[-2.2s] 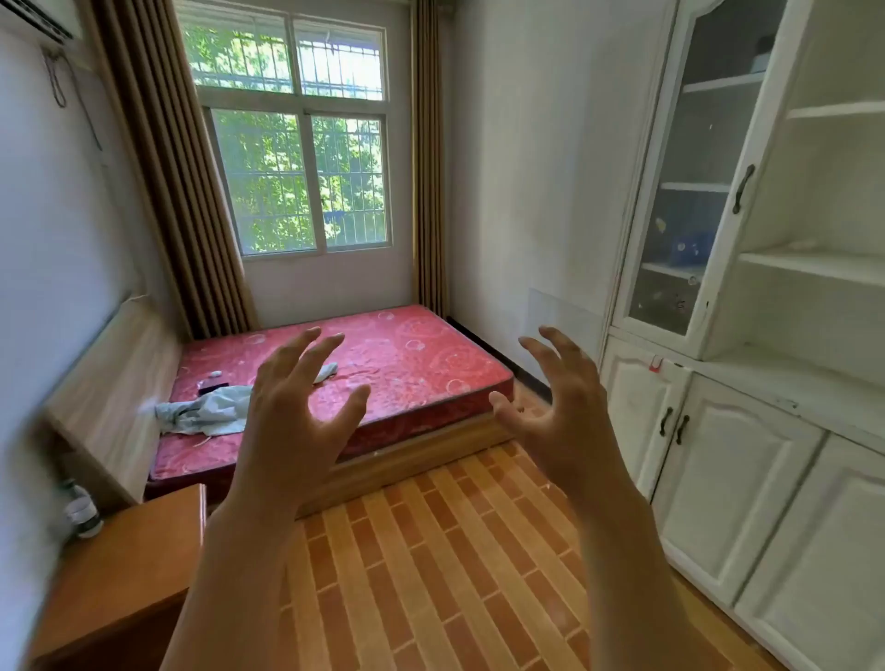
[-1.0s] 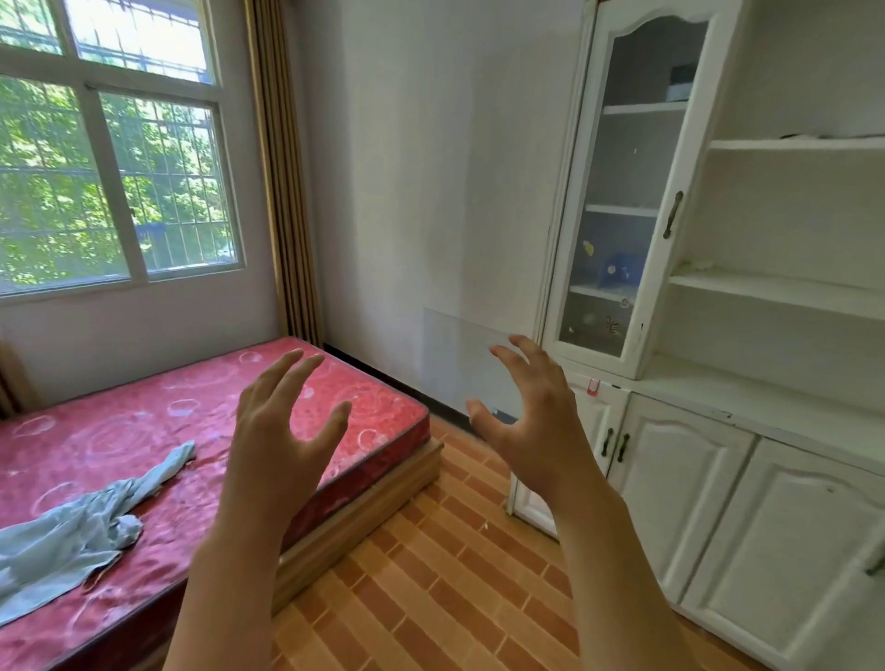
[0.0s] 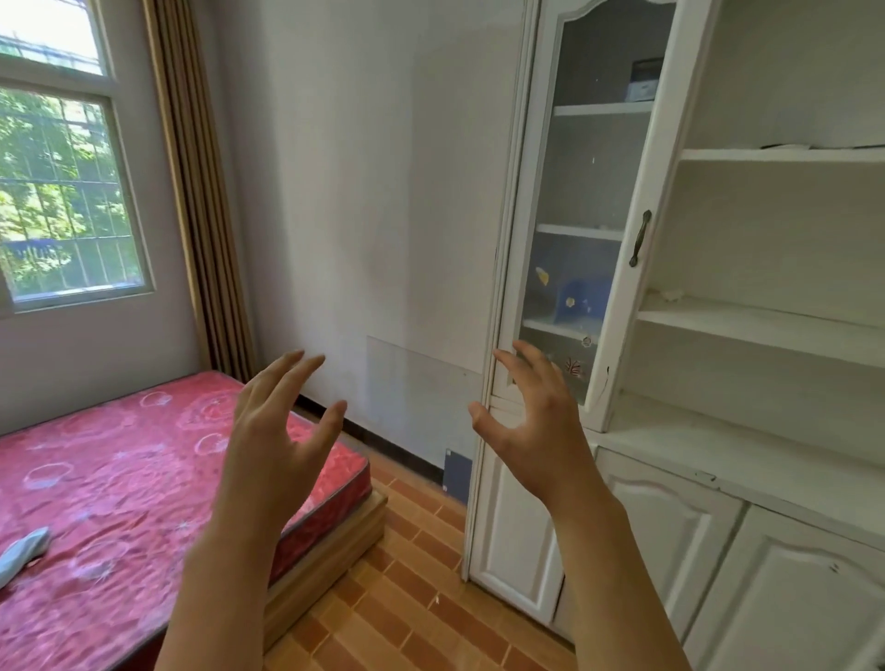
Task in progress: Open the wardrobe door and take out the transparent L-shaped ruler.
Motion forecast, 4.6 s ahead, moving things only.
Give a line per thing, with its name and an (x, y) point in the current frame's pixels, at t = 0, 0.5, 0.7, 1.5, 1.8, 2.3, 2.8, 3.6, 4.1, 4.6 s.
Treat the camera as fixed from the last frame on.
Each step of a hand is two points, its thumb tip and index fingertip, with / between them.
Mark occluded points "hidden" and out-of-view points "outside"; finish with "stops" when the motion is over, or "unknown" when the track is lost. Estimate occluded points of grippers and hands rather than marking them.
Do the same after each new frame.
left hand: (343, 407)/(324, 356) (443, 337)/(428, 304) (457, 317)/(447, 288) (512, 273)/(516, 250) (552, 261)/(553, 238) (623, 255)/(619, 231) (646, 249)/(641, 220) (640, 248)/(634, 220) (635, 249)/(631, 222) (633, 250)/(631, 223)
right hand: (471, 399)/(495, 347) (523, 347)/(540, 312) (522, 325)/(540, 299) (548, 292)/(569, 266) (583, 280)/(603, 253) (641, 272)/(655, 247) (652, 263)/(670, 232) (654, 247)/(662, 219) (653, 248)/(662, 221) (651, 258)/(656, 231)

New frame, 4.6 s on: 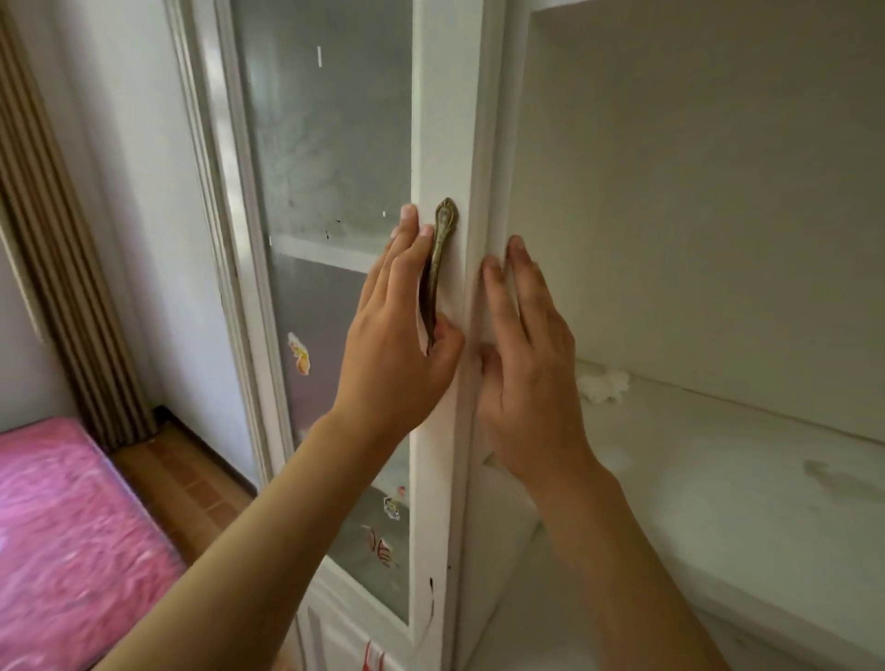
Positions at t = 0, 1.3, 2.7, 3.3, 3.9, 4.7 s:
white glass-paneled wardrobe door: (339, 214) (243, 230) (129, 208) (136, 400) stops
left hand: (441, 314)/(422, 234) (59, 371)/outside outside outside (28, 615)/(45, 542) (311, 574)/(303, 530)
right hand: (490, 337)/(499, 260) (124, 421)/(89, 291) outside outside (172, 554)/(176, 479) (358, 585)/(365, 525)

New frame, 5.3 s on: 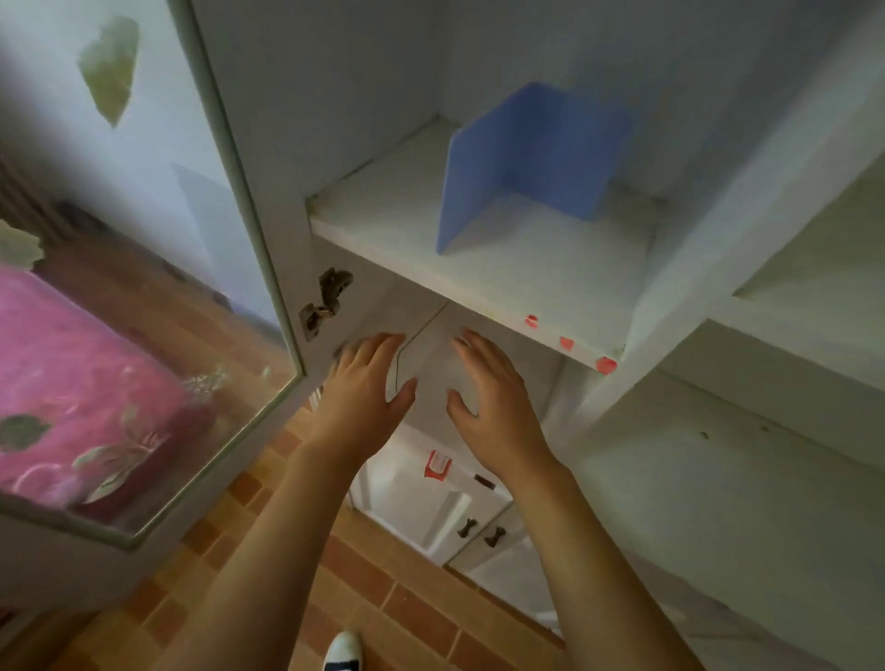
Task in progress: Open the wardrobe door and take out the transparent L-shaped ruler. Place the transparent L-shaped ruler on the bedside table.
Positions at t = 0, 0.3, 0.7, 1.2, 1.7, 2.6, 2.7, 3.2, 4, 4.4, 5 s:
transparent L-shaped ruler: (426, 327) (426, 327) (435, 313) (408, 343) (398, 346) (391, 372) (387, 379) (329, 533) hidden hidden hidden
left hand: (416, 379)/(400, 333) (412, 367)/(404, 336) (395, 373)/(404, 349) (350, 403)/(357, 377) (366, 404)/(358, 378) (329, 408)/(332, 392) (319, 423)/(323, 405) (249, 626)/(239, 630) unknown
right hand: (447, 390)/(456, 338) (450, 400)/(460, 352) (456, 400)/(465, 352) (441, 407)/(446, 361) (453, 399)/(470, 347) (458, 403)/(448, 374) (452, 402)/(441, 378) (416, 487)/(390, 476) outside unknown

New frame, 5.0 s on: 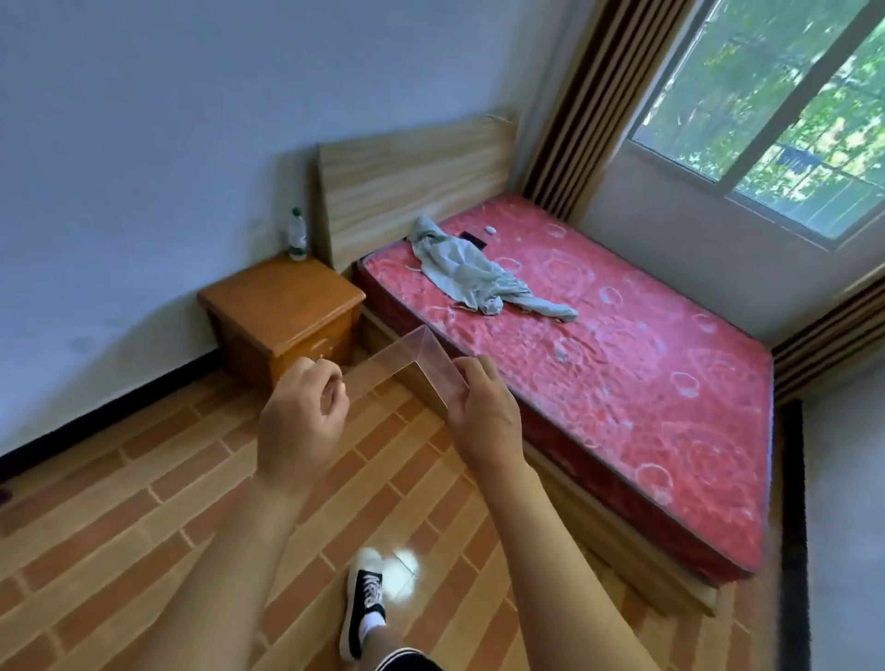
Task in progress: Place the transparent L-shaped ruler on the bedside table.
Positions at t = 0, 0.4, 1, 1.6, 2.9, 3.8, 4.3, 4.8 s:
transparent L-shaped ruler: (416, 344) (319, 270) (305, 198) (276, 158) (266, 147) (281, 200) (278, 224) (279, 232)
left hand: (345, 387)/(341, 380) (253, 317)/(256, 318) (246, 237)/(250, 233) (222, 180)/(221, 178) (228, 168)/(227, 165) (249, 216)/(247, 217) (250, 240)/(248, 242) (251, 249)/(249, 251)
right hand: (460, 387)/(453, 369) (362, 295)/(357, 287) (347, 233)/(337, 218) (312, 187)/(305, 177) (298, 173)/(292, 165) (305, 226)/(303, 226) (302, 245)/(300, 245) (301, 252)/(298, 252)

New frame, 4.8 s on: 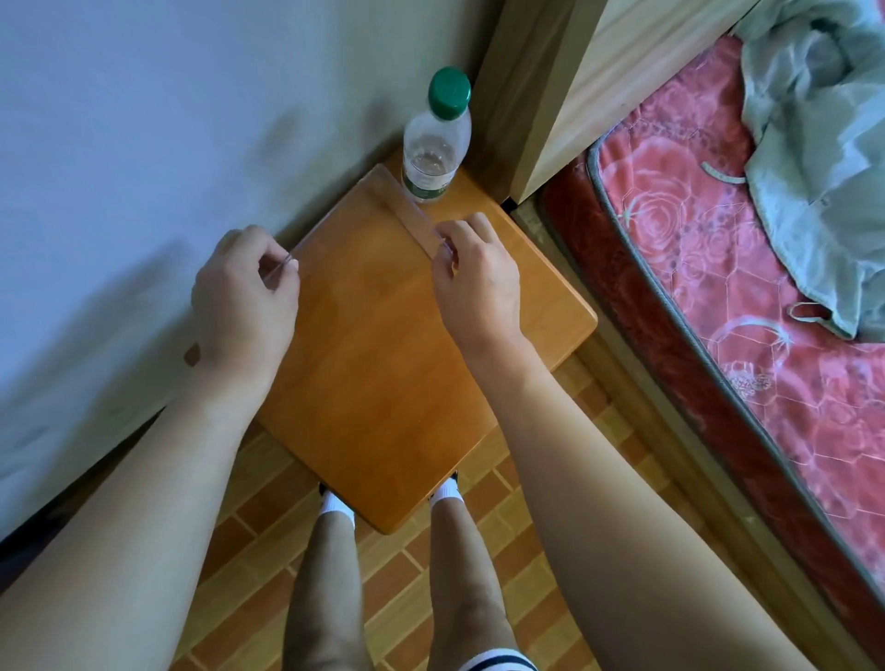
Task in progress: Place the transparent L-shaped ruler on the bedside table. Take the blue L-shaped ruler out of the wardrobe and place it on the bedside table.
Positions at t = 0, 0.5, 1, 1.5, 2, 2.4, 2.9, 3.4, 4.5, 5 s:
transparent L-shaped ruler: (376, 190) (375, 185) (369, 159) (367, 150) (368, 163) (368, 163) (368, 163) (368, 163) hidden hidden
left hand: (291, 259)/(285, 266) (269, 267)/(273, 253) (263, 244)/(271, 230) (261, 238)/(269, 222) (276, 246)/(263, 217) (309, 265)/(293, 232) (491, 317)/(461, 232) outside unknown
right hand: (452, 249)/(442, 241) (462, 247)/(456, 236) (458, 220)/(449, 212) (455, 216)/(447, 207) (453, 245)/(458, 214) (474, 255)/(481, 222) (575, 307)/(612, 239) outside unknown

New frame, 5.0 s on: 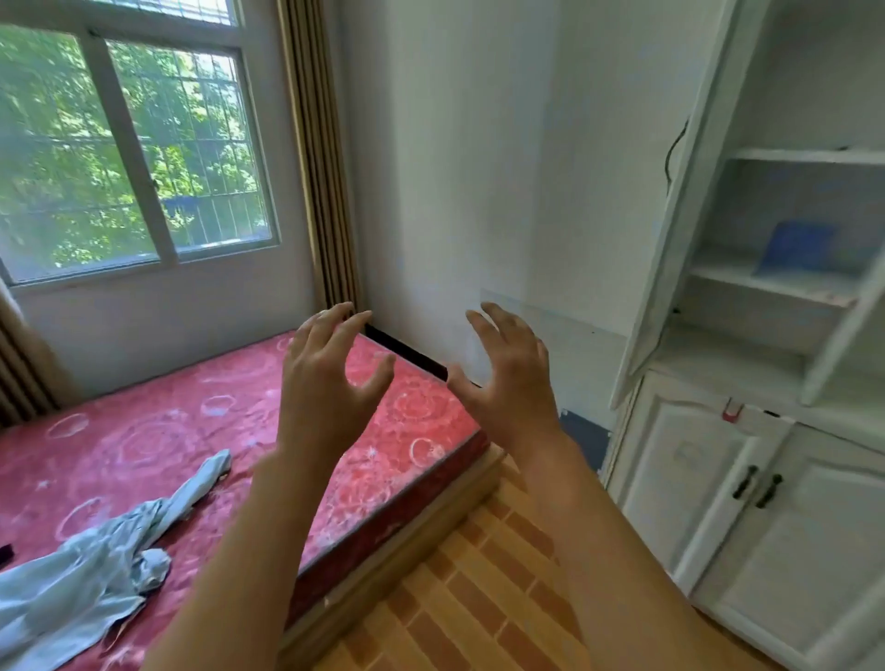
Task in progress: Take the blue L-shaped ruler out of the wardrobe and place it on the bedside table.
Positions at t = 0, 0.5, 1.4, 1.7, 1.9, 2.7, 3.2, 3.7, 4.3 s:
blue L-shaped ruler: (794, 248) (794, 248) (794, 248) (794, 248) (794, 248) (794, 248) (782, 236) (767, 240) (771, 240)
left hand: (390, 355)/(368, 316) (596, 329)/(580, 295) (754, 278)/(750, 253) (758, 273)/(753, 249) (761, 270)/(750, 242) (785, 239)/(762, 225) (760, 241)/(750, 240) (739, 245)/(734, 240) (756, 239)/(748, 231)
right hand: (450, 360)/(469, 313) (652, 348)/(675, 311) (791, 295)/(822, 270) (796, 285)/(824, 260) (794, 279)/(816, 258) (798, 248)/(809, 228) (792, 250)/(797, 233) (778, 251)/(786, 233) (797, 246)/(810, 222)

